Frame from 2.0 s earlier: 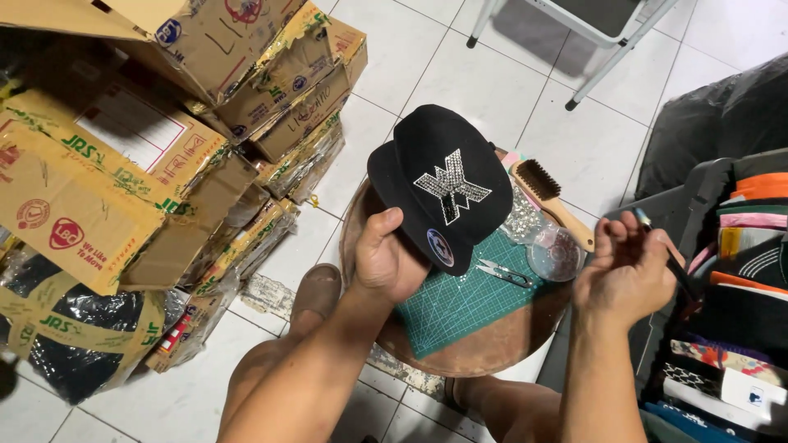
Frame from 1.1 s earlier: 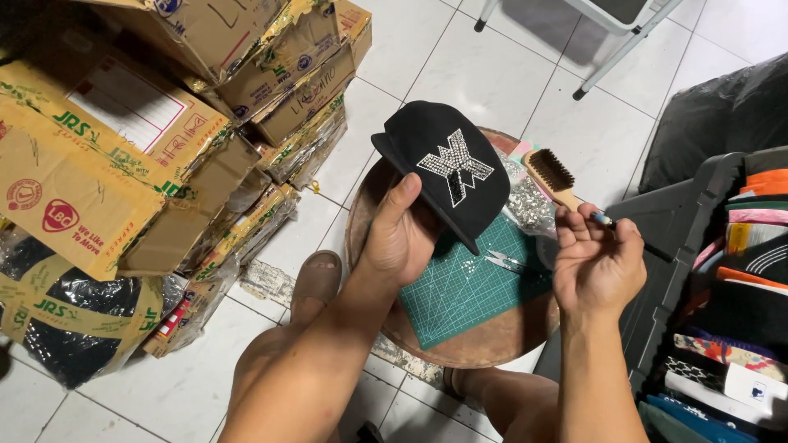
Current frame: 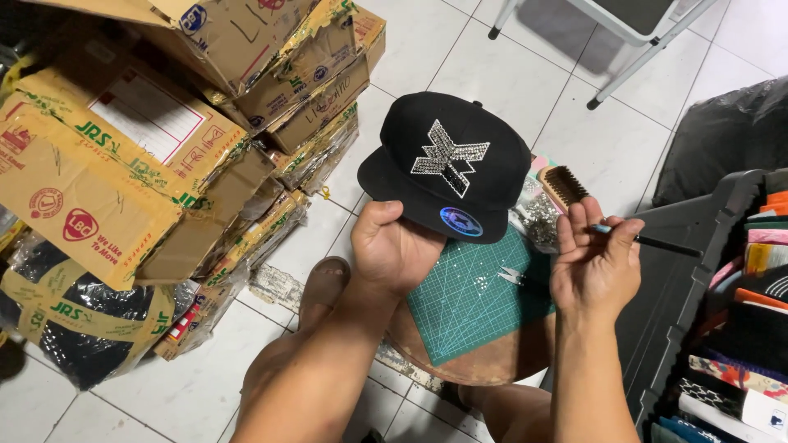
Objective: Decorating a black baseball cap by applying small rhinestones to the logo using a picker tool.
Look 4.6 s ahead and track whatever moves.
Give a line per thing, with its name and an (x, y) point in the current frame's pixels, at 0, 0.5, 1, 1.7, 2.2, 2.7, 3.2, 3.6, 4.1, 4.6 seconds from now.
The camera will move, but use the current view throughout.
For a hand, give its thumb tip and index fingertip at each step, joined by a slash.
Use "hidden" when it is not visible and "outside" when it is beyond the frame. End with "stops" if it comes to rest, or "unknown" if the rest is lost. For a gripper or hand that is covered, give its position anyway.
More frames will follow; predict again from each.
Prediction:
black baseball cap with rhinestone logo: (446, 162) (443, 155) (458, 161) (448, 163) (455, 173) (469, 159) (447, 159) (436, 168) (414, 169) (408, 167)
black rhinestone picker pen with blue tip: (645, 241) (663, 265) (651, 266) (653, 262) (640, 274) (603, 270) (590, 263) (551, 269) (542, 250) (543, 255)
left hand: (400, 206)/(415, 152) (418, 209)/(434, 148) (421, 212)/(439, 156) (417, 208)/(432, 163) (416, 209)/(436, 159) (428, 176)/(457, 144) (408, 187)/(438, 149) (387, 180)/(418, 146) (361, 176)/(390, 145) (351, 181)/(384, 139)
right hand: (638, 222)/(609, 223) (656, 230)/(660, 221) (635, 216)/(635, 222) (624, 237)/(626, 233) (612, 262)/(608, 251) (573, 252)/(577, 247) (564, 257)/(564, 252) (529, 272)/(528, 264) (520, 249)/(519, 241) (529, 255)/(527, 254)

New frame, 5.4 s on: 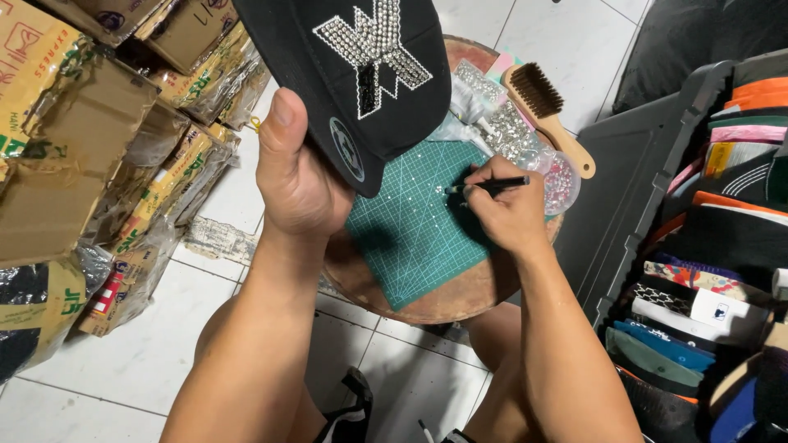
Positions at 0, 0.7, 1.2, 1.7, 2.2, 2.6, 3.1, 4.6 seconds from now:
black baseball cap with rhinestone logo: (353, 71) (410, 107) (429, 113) (444, 114) (455, 104) (457, 100) (456, 98) (458, 121)
black rhinestone picker pen with blue tip: (488, 185) (596, 183) (555, 196) (580, 204) (565, 202) (559, 205) (553, 204) (604, 202)
left hand: (285, 95)/(334, 29) (380, 137)/(375, 69) (414, 162)/(422, 83) (449, 191)/(441, 92) (473, 218)/(455, 108) (482, 227)/(451, 105) (490, 234)/(453, 111) (465, 206)/(455, 106)
right hand: (475, 186)/(469, 189) (595, 177)/(582, 173) (523, 186)/(531, 180) (548, 188)/(560, 185) (532, 186)/(543, 186) (523, 184)/(533, 181) (520, 183)/(528, 178) (574, 184)/(582, 179)

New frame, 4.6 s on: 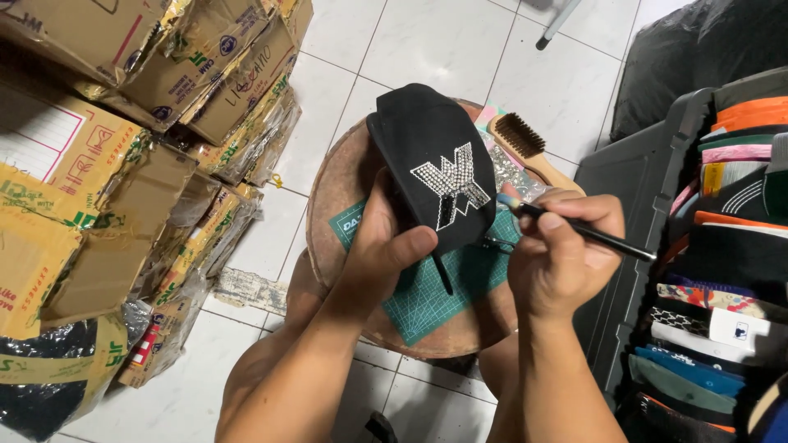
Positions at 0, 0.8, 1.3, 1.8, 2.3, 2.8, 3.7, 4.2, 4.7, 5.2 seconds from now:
black baseball cap with rhinestone logo: (432, 170) (325, 125) (344, 131) (350, 135) (374, 134) (438, 163) (442, 171) stops
black rhinestone picker pen with blue tip: (575, 228) (491, 211) (483, 219) (481, 219) (530, 193) (559, 206) (524, 217) (522, 218) (534, 213) (523, 216)
left hand: (442, 240)/(432, 157) (299, 164)/(292, 99) (348, 176)/(323, 101) (360, 183)/(337, 110) (385, 201)/(368, 123) (442, 214)/(432, 149) (462, 222)/(445, 155) stops
right hand: (546, 214)/(554, 209) (475, 216)/(472, 206) (463, 222)/(463, 217) (463, 222)/(461, 218) (502, 195)/(501, 191) (536, 198)/(540, 197) (490, 208)/(498, 204) (489, 206)/(495, 205) (502, 201)/(508, 201) (490, 202)/(497, 202)

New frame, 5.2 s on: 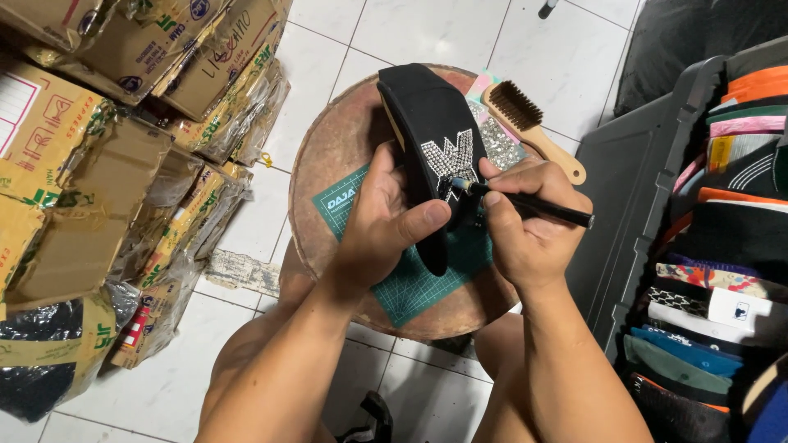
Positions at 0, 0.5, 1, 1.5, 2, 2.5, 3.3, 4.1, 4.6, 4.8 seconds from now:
black baseball cap with rhinestone logo: (432, 153) (432, 152) (434, 153) (394, 130) (335, 116) (331, 119) (342, 122) (414, 152) stops
black rhinestone picker pen with blue tip: (522, 202) (523, 201) (525, 202) (592, 179) (487, 198) (467, 210) (483, 197) (522, 199) (509, 203) (507, 203)
left hand: (458, 209)/(440, 134) (458, 211)/(440, 136) (458, 210)/(440, 136) (379, 177)/(375, 109) (315, 155)/(310, 81) (313, 155)/(312, 83) (330, 159)/(333, 98) (421, 198)/(411, 123) (425, 199)/(416, 130) (427, 199)/(416, 132)
right hand: (486, 187)/(494, 186) (487, 186)/(495, 185) (486, 187)/(495, 185) (573, 172)/(575, 168) (475, 201)/(470, 199) (455, 211)/(446, 212) (469, 196)/(466, 195) (488, 191)/(497, 186) (478, 192)/(484, 187) (475, 192)/(482, 186)

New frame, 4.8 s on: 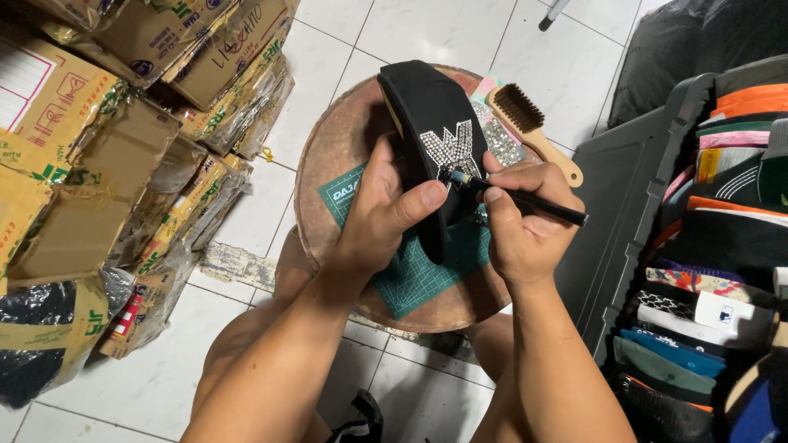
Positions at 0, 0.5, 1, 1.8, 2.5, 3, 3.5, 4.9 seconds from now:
black baseball cap with rhinestone logo: (435, 148) (435, 147) (434, 147) (436, 147) (385, 115) (353, 102) (352, 105) (368, 110)
black rhinestone picker pen with blue tip: (517, 197) (521, 198) (517, 201) (517, 198) (589, 178) (476, 206) (476, 201) (499, 186)
left hand: (447, 186)/(435, 123) (449, 186)/(437, 122) (445, 182)/(435, 119) (443, 181)/(435, 121) (375, 144)/(373, 83) (336, 133)/(325, 57) (333, 135)/(332, 67) (355, 144)/(356, 83)
right hand: (487, 185)/(493, 181) (489, 185)/(494, 182) (485, 186)/(491, 184) (485, 183)/(492, 181) (578, 171)/(574, 166) (465, 206)/(459, 203) (465, 199)/(460, 199) (483, 184)/(479, 185)

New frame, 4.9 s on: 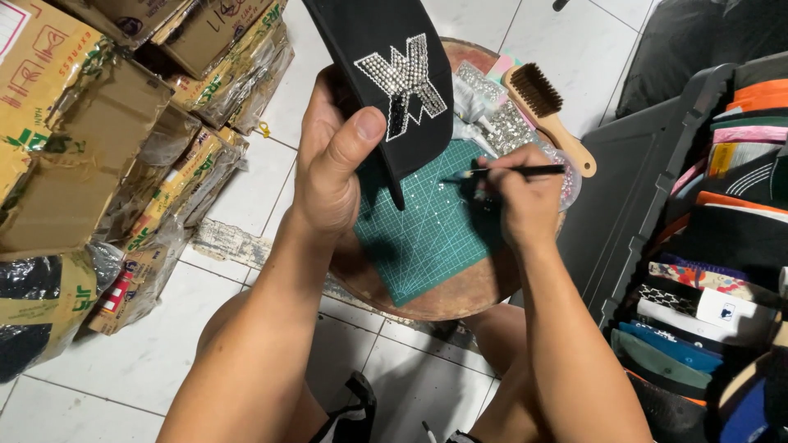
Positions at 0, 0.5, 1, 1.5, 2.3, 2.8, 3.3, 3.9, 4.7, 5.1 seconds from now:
black baseball cap with rhinestone logo: (388, 80) (440, 115) (451, 128) (452, 127) (453, 130) (453, 130) (419, 106) (359, 70) (364, 73) (401, 97)
black rhinestone picker pen with blue tip: (512, 171) (571, 173) (545, 185) (535, 187) (539, 189) (538, 188) (627, 166) (497, 172) (473, 177) (582, 169)
left hand: (373, 117)/(375, 49) (445, 153)/(438, 92) (463, 164)/(454, 104) (469, 162)/(455, 99) (468, 162)/(457, 104) (467, 163)/(456, 105) (392, 127)/(400, 69) (333, 99)/(327, 30) (345, 106)/(337, 26) (380, 122)/(379, 65)
right hand: (495, 169)/(492, 169) (554, 172)/(549, 164) (517, 173)/(523, 171) (508, 171)/(512, 169) (512, 173)/(516, 172) (511, 174)/(514, 173) (623, 164)/(624, 162) (485, 171)/(480, 167) (460, 178)/(453, 180) (561, 165)/(559, 161)

